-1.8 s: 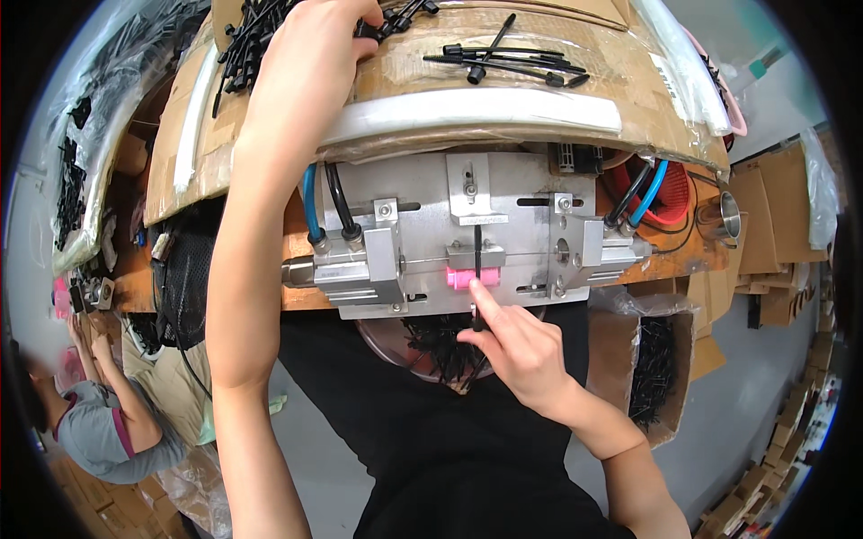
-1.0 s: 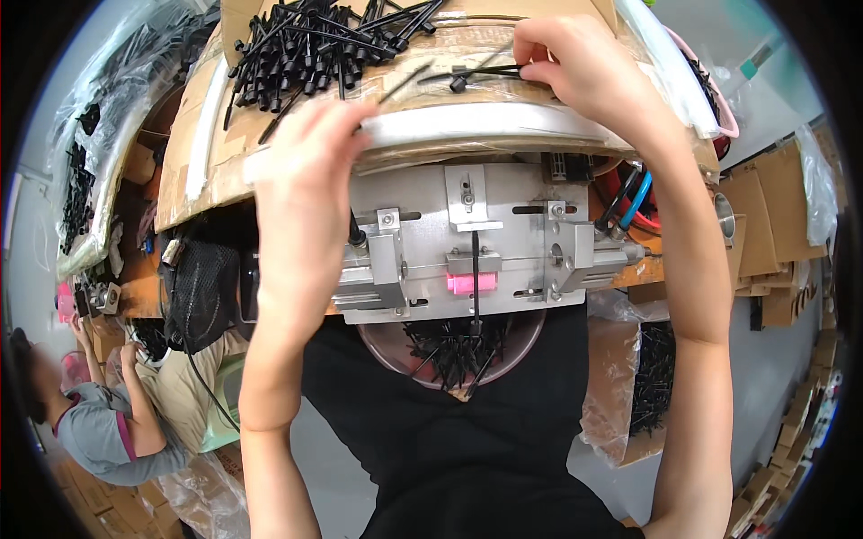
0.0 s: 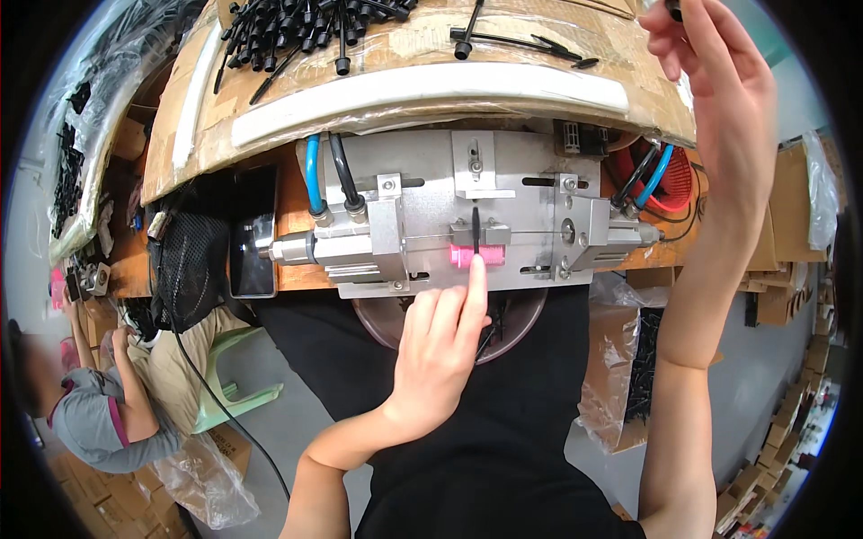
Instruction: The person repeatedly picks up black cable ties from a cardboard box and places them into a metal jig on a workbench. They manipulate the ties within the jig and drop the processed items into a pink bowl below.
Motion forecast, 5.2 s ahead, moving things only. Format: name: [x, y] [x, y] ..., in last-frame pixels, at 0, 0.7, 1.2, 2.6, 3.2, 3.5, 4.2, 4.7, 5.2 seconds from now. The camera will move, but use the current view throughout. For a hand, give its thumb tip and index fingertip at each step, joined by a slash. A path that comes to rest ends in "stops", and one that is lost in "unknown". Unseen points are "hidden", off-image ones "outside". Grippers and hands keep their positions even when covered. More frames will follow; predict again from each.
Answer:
black cable tie: [476, 243] [488, 257] hidden hidden hidden hidden hidden hidden hidden
black cable tie: [674, 11] [506, 255] [476, 256] hidden hidden hidden hidden hidden hidden
black cable tie: hidden hidden hidden [399, 204] [397, 165] [464, 102] [480, 54] [452, 232] [481, 233]
short black cable tie piece: [553, 44] [553, 44] [553, 44] [553, 44] [530, 43] [564, 11] hidden hidden hidden
left hand: [473, 323]/[484, 259] [377, 96]/[368, 44] [428, 275]/[420, 181] [393, 294]/[391, 265] [383, 249]/[388, 223] [421, 192]/[446, 166] [435, 72]/[453, 58] [469, 326]/[473, 255] [489, 311]/[490, 243]
right hand: [675, 11]/outside [496, 316]/[504, 264] [523, 179]/[498, 119] [615, 96]/[610, 61] [534, 49]/[536, 34] [561, 45]/[544, 12] [720, 36]/[720, 22] [792, 137]/[761, 88] [775, 228]/[741, 180]

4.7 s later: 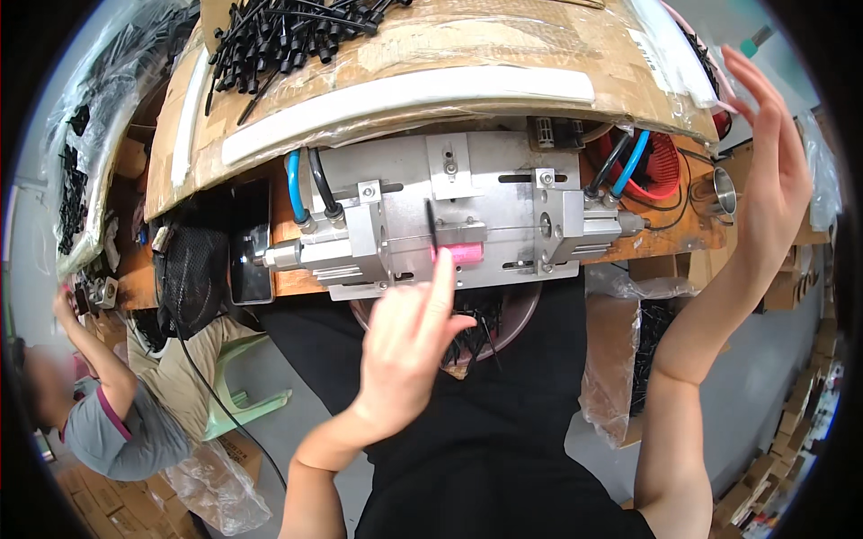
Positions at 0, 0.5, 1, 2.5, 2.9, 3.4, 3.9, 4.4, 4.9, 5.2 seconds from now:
black cable tie: [431, 232] [463, 231] hidden hidden hidden hidden hidden hidden hidden hidden
pink bowl: [456, 323] [456, 323] [450, 325] [437, 325] stops
black cable tie: hidden hidden hidden hidden outside [628, 36] [582, 254] [464, 247] [452, 249] hidden
black cable tie: hidden hidden hidden hidden hidden hidden hidden hidden [359, 144] [464, 236]
black cable tie: hidden hidden hidden [518, 45] [518, 45] [518, 45] [518, 45] [518, 45] [527, 24] [632, 1]
left hand: [455, 322]/[449, 252] [477, 308]/[470, 240] [375, 318]/[371, 307] [341, 39]/[341, 18] unknown
right hand: [771, 106]/[735, 60] [759, 204]/[721, 158] [492, 358]/[496, 310] [489, 8]/outside outside [735, 90]/[670, 60] [560, 268]/[580, 231] [463, 307]/[459, 253] [555, 42]/[553, 28] [665, 20]/outside

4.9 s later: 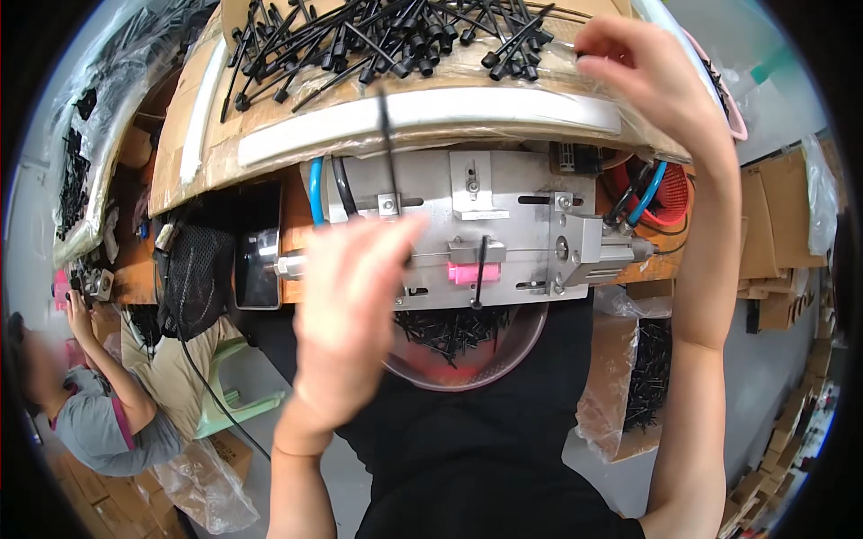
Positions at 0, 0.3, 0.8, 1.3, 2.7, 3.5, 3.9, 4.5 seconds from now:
black cable tie: [390, 155] [483, 254] [490, 267] hidden hidden hidden hidden hidden
black cable tie: [564, 46] [674, 37] [526, 270] [482, 269] hidden hidden hidden hidden
black cable tie: hidden hidden hidden [371, 116] [552, 330] hidden hidden hidden
left hand: [388, 269]/[408, 215] [464, 336]/[483, 275] [396, 106]/[414, 75] [374, 141]/[372, 115] [533, 393]/[515, 336] [577, 358]/[583, 305] [557, 360]/[580, 366] [626, 363]/[664, 274]
right hand: [589, 66]/[587, 51] [701, 58]/[679, 28] [507, 334]/[517, 286] [479, 330]/[472, 280] [637, 354]/[641, 317] [690, 290]/[697, 285] [537, 402]/[532, 394] [614, 367]/[608, 346]

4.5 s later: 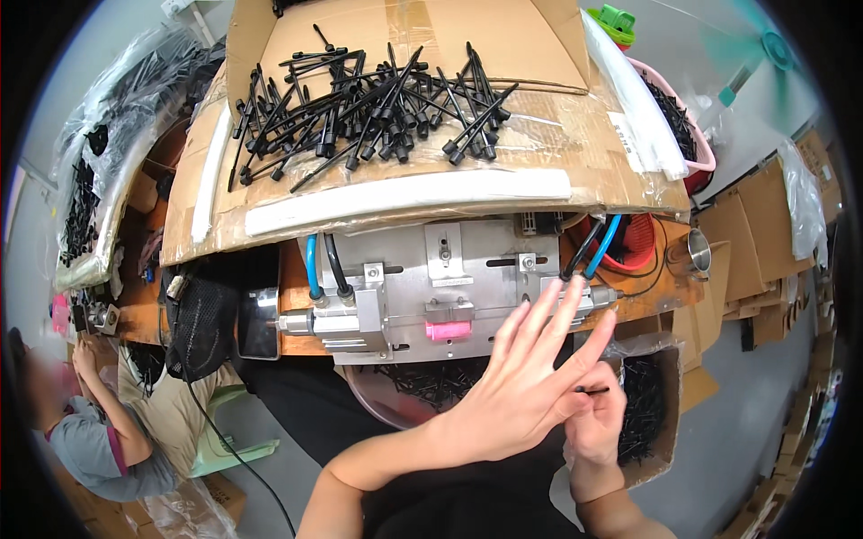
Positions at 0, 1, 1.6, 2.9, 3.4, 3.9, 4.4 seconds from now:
black cable tie: hidden [358, 78] [445, 316] hidden hidden hidden hidden
black cable tie: hidden hidden [596, 74] [450, 320] hidden hidden hidden
black cable tie: hidden hidden hidden [424, 222] [454, 310] hidden hidden
left hand: [584, 398]/[610, 317] [359, 150]/[377, 123] [448, 385]/[447, 336] [414, 325]/[439, 255] [455, 379]/[458, 322] [450, 144]/[445, 132] [325, 88]/[331, 80]
right hand: [573, 402]/[569, 384] [468, 106]/[482, 98] [592, 73]/[570, 50] [462, 380]/[472, 322] [514, 372]/[529, 327] [500, 114]/[482, 97] [469, 108]/[461, 96]

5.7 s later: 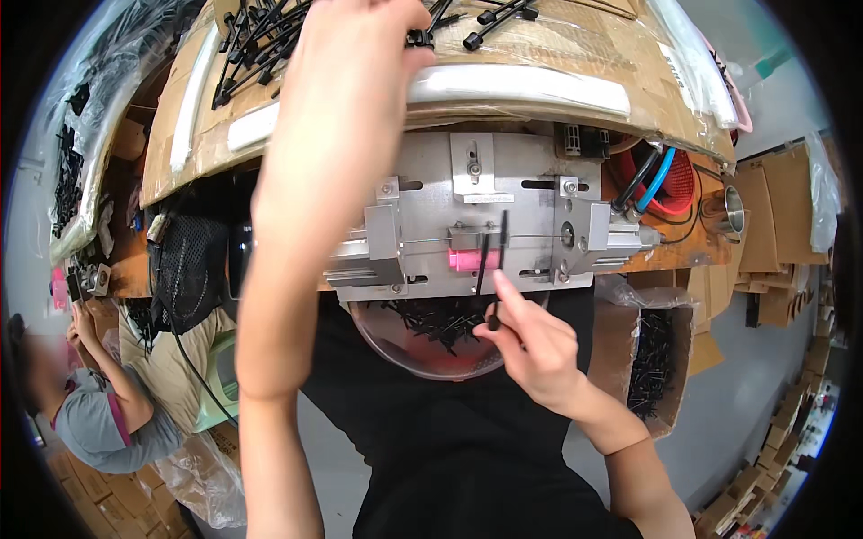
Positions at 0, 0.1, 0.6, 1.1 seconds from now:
black cable tie: [500, 263] [482, 259] [471, 258] [471, 258]
black cable tie: hidden hidden [390, 83] [451, 220]
left hand: [415, 49]/[419, 18] [420, 34]/[417, 24] [389, 94]/[401, 72] [436, 320]/[452, 242]
right hand: [482, 325]/[496, 269] [470, 318]/[479, 265] [535, 131]/[522, 101] outside

